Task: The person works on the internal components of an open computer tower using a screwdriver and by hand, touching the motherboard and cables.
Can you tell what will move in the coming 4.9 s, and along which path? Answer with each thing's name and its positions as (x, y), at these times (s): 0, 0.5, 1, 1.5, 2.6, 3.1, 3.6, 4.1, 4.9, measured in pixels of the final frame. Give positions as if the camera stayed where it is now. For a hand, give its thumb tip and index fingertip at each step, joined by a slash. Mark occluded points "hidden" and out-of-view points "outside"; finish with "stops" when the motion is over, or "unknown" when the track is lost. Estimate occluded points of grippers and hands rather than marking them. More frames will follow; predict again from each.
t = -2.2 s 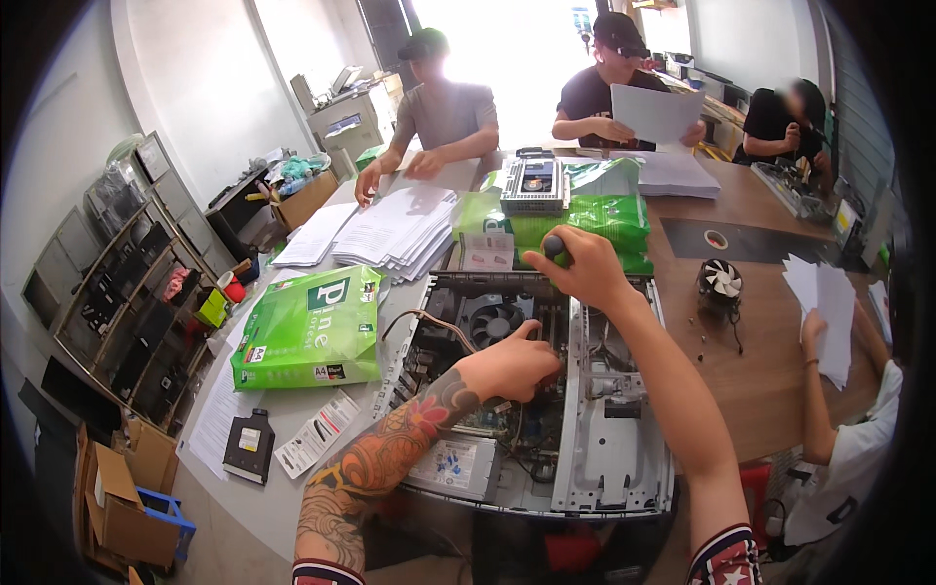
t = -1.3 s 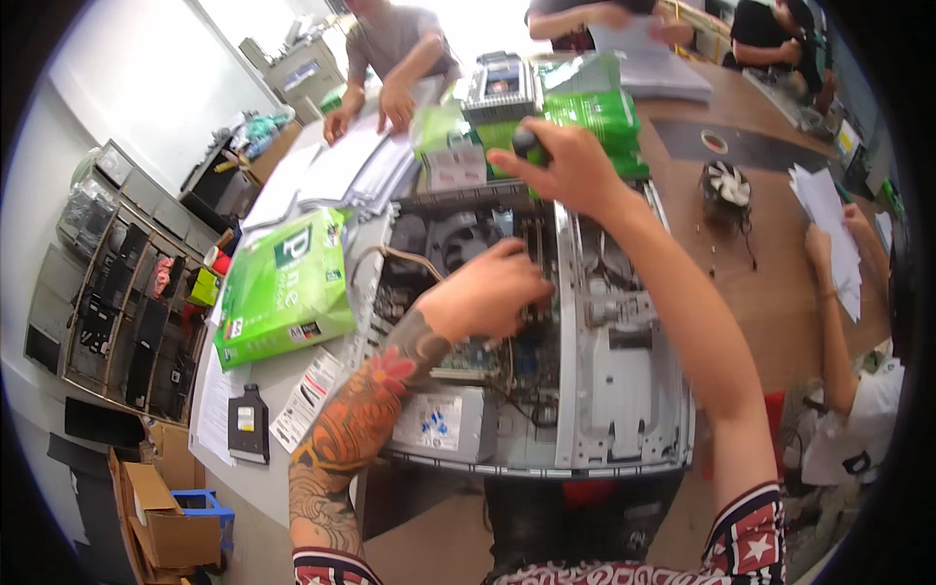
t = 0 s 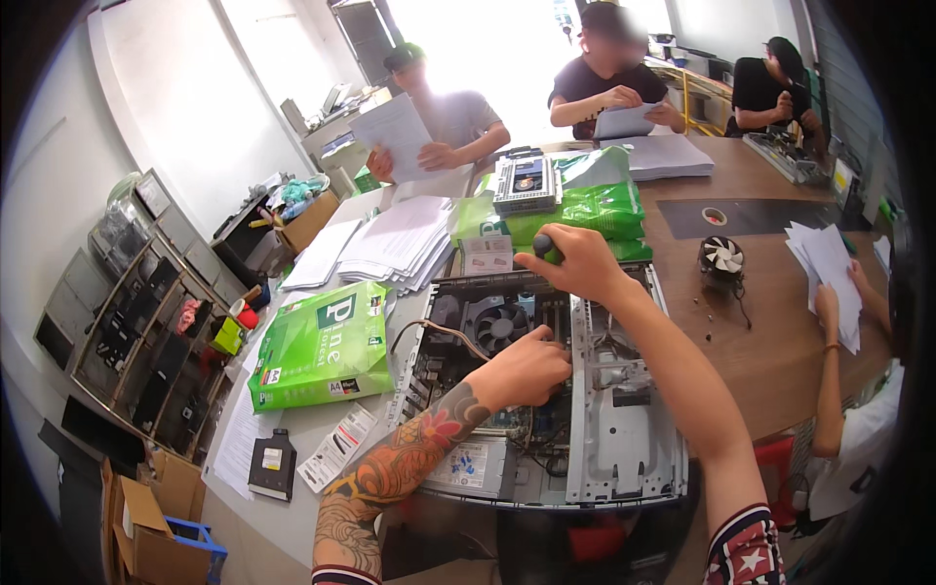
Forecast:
left hand: (551, 389)/(552, 384) (553, 386)/(549, 379) (550, 385)/(545, 378) (553, 384)/(548, 377) (546, 388)/(547, 375) (550, 385)/(555, 382) (544, 389)/(560, 376) (529, 386)/(546, 376) (544, 391)/(547, 381)

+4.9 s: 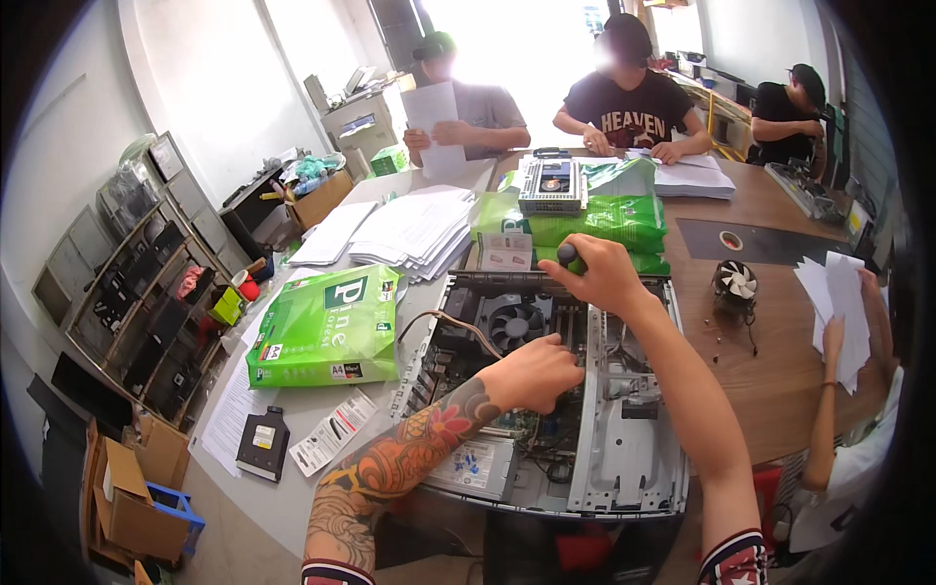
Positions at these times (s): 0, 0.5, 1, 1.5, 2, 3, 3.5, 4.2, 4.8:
right hand: (542, 267)/(570, 260) (545, 265)/(571, 257) (543, 268)/(571, 259) (542, 269)/(565, 260) (540, 270)/(565, 263) (535, 266)/(561, 257) (544, 259)/(565, 245) stops

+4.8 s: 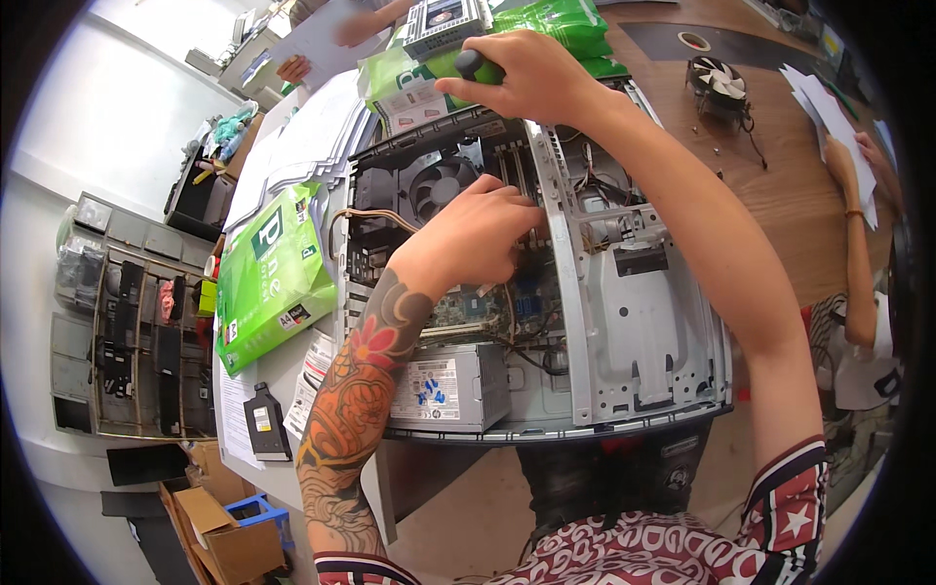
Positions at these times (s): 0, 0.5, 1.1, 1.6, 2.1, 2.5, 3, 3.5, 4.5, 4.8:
right hand: (441, 94)/(471, 66) (440, 95)/(469, 67) (438, 100)/(469, 77) (435, 97)/(471, 78) (439, 90)/(471, 70) (440, 89)/(476, 70) (442, 90)/(478, 71) (443, 91)/(482, 73) (443, 96)/(480, 81) (443, 99)/(480, 84)

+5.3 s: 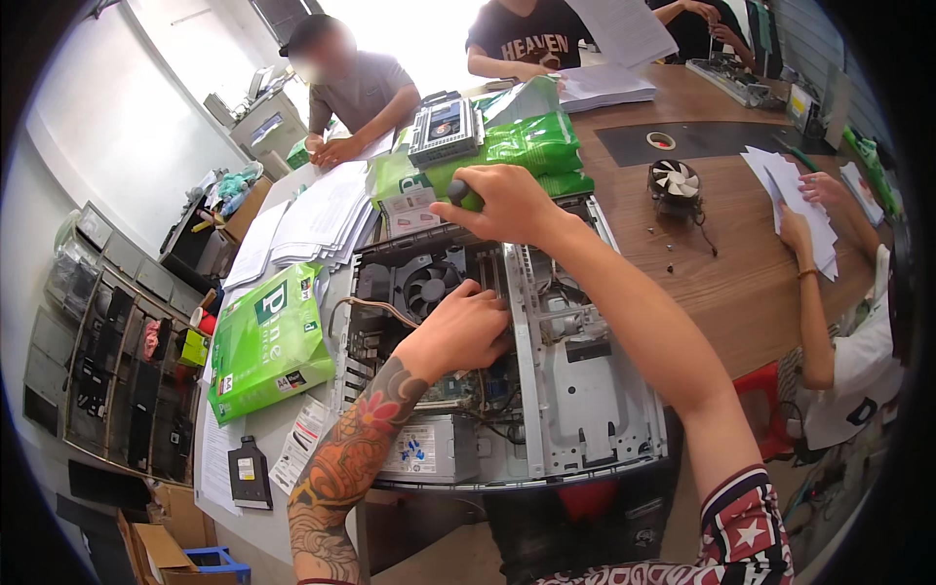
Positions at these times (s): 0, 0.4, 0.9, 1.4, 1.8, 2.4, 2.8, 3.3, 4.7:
left hand: (498, 344)/(496, 331) (495, 345)/(497, 331) (483, 345)/(495, 331) (482, 345)/(492, 333) (489, 341)/(498, 326) (490, 335)/(496, 327) (484, 342)/(496, 327) (477, 346)/(486, 335) (491, 342)/(505, 332)

